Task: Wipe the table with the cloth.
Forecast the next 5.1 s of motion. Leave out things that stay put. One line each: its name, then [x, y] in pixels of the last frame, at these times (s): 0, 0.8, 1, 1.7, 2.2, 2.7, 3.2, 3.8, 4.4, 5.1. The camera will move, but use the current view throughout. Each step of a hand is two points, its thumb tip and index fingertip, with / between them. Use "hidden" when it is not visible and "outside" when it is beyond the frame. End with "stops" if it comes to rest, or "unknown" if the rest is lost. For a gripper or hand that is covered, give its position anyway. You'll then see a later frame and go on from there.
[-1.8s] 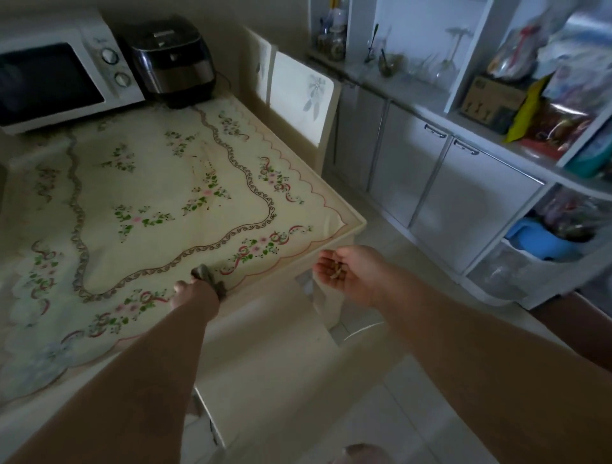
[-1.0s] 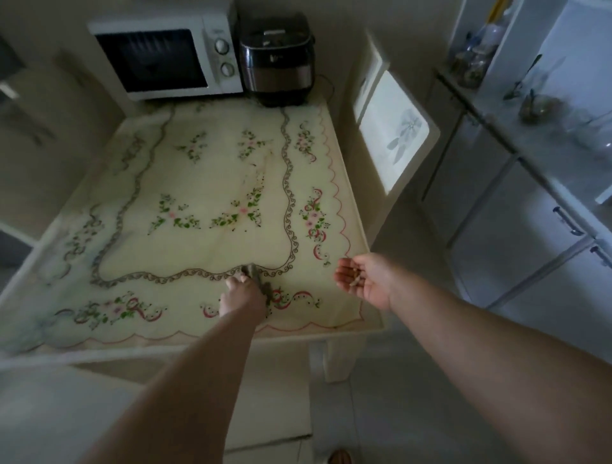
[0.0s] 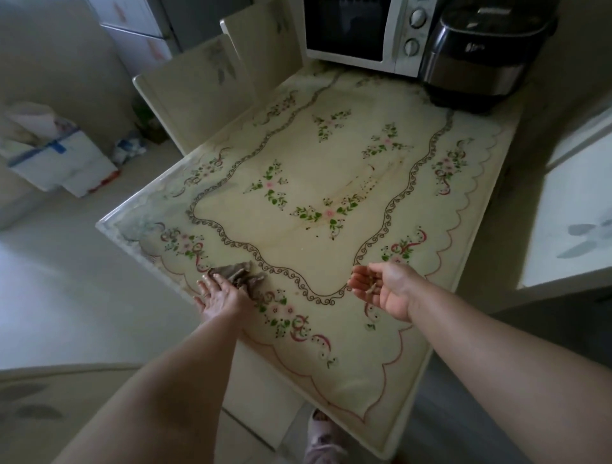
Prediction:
gray-brown wiping cloth: [237, 278] [286, 232] [317, 246] [378, 334] [279, 276] [287, 251] [384, 292] [350, 313] [303, 241] [393, 223]
handful of food scraps: [373, 285] [378, 258] [393, 264] [439, 315] [408, 299] [430, 288] [486, 289] [496, 274] [430, 219] [470, 193]
left hand: [238, 284]/[210, 273] [288, 239]/[280, 214] [317, 253]/[310, 224] [378, 349]/[365, 307] [283, 282]/[259, 259] [297, 260]/[274, 236] [397, 303]/[366, 272] [366, 314]/[320, 305] [322, 239]/[277, 231] [415, 230]/[375, 199]
right hand: [369, 268]/[353, 273] [375, 241]/[360, 243] [390, 245]/[375, 246] [431, 291]/[417, 300] [404, 280]/[390, 285] [428, 269]/[412, 270] [478, 266]/[463, 272] [482, 253]/[477, 260] [421, 204]/[411, 208] [460, 180]/[452, 180]

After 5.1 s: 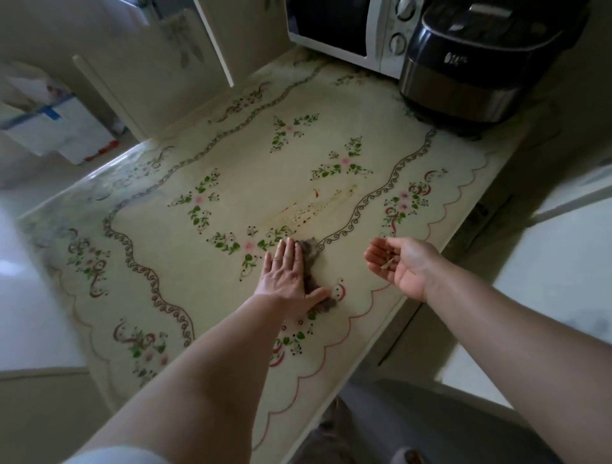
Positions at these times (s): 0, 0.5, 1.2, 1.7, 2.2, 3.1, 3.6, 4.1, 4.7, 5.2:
gray-brown wiping cloth: [310, 274] [322, 336] [257, 268] [299, 216] [372, 236] [313, 282] [308, 216] [360, 187] [417, 218] [367, 272]
handful of food scraps: [391, 261] [409, 293] [394, 249] [410, 236] [443, 248] [426, 261] [411, 227] [453, 219] [481, 224] [476, 249]
left hand: [330, 287]/[298, 240] [339, 362]/[302, 315] [272, 266]/[227, 255] [311, 220]/[284, 196] [387, 247]/[362, 212] [331, 288]/[289, 264] [322, 220]/[289, 197] [374, 187]/[348, 162] [433, 232]/[414, 196] [385, 286]/[349, 254]
right hand: [385, 240]/[371, 242] [400, 271]/[387, 279] [388, 233]/[375, 237] [404, 219]/[391, 219] [439, 228]/[424, 229] [419, 242]/[407, 245] [406, 211]/[395, 211] [452, 203]/[438, 201] [481, 205]/[468, 202] [471, 227]/[460, 228]

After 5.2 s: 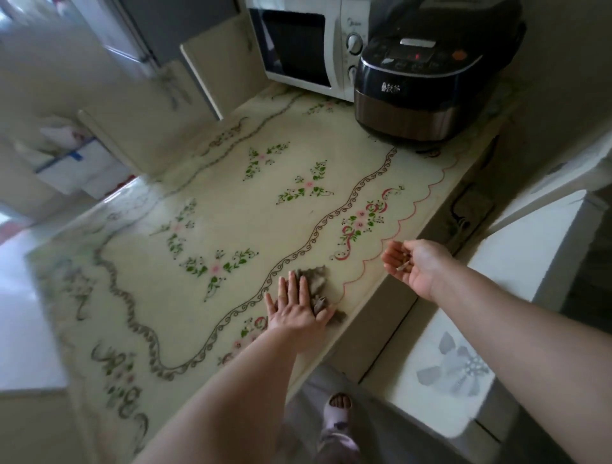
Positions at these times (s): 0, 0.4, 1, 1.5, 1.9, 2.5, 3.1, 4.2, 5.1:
gray-brown wiping cloth: [317, 290] [297, 269] [301, 189] [322, 157] [369, 166] [397, 198] [350, 294] outside [120, 428]
handful of food scraps: [405, 264] [382, 246] [394, 216] [390, 213] [419, 212] [433, 218] [399, 259] [255, 384] outside
left hand: [332, 303]/[302, 273] [310, 275]/[278, 252] [314, 194]/[287, 179] [332, 162]/[314, 148] [377, 173]/[366, 153] [387, 197]/[405, 196] [332, 284]/[357, 291] [165, 450]/[200, 453] [109, 427]/[135, 399]
right hand: [402, 243]/[388, 245] [378, 231]/[366, 229] [392, 207]/[382, 201] [390, 202]/[376, 201] [420, 202]/[408, 194] [436, 203]/[422, 195] [399, 239]/[386, 234] [254, 357]/[231, 364] outside

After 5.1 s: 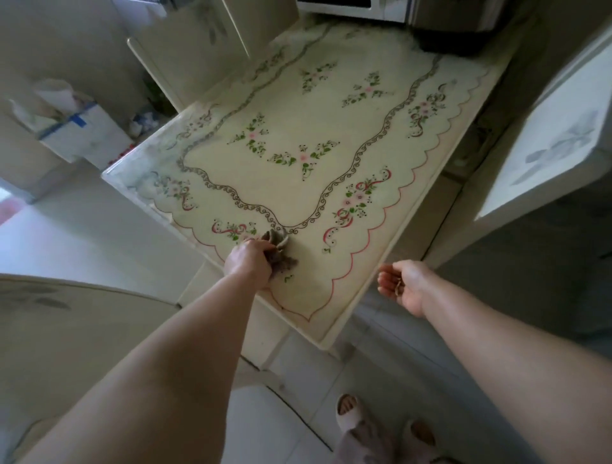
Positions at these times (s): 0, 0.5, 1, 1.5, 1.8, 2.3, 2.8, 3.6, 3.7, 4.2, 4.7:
gray-brown wiping cloth: [277, 253] [344, 302] [328, 303] [307, 288] [307, 288] hidden hidden hidden hidden hidden hidden
handful of food scraps: [399, 287] [380, 325] [421, 318] [436, 298] [336, 305] [94, 341] outside outside outside outside outside
left hand: [262, 258]/[275, 242] [327, 309]/[334, 291] [325, 296]/[315, 289] [283, 263]/[278, 256] [187, 272]/[191, 267] outside outside outside outside outside outside
right hand: [395, 271]/[380, 271] [380, 308]/[366, 315] [418, 302]/[404, 308] [426, 272]/[415, 282] [328, 277]/[312, 295] [87, 311]/[29, 343] outside outside outside outside outside

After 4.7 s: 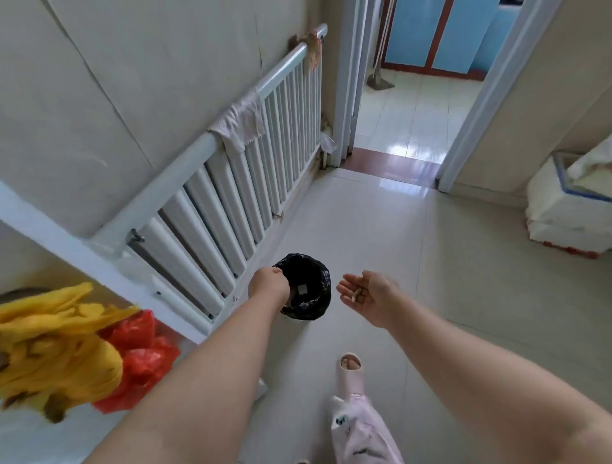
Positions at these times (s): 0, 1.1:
left hand: [275, 278]/[283, 276] [256, 248]/[262, 245]
right hand: [364, 276]/[343, 279] [312, 228]/[310, 237]

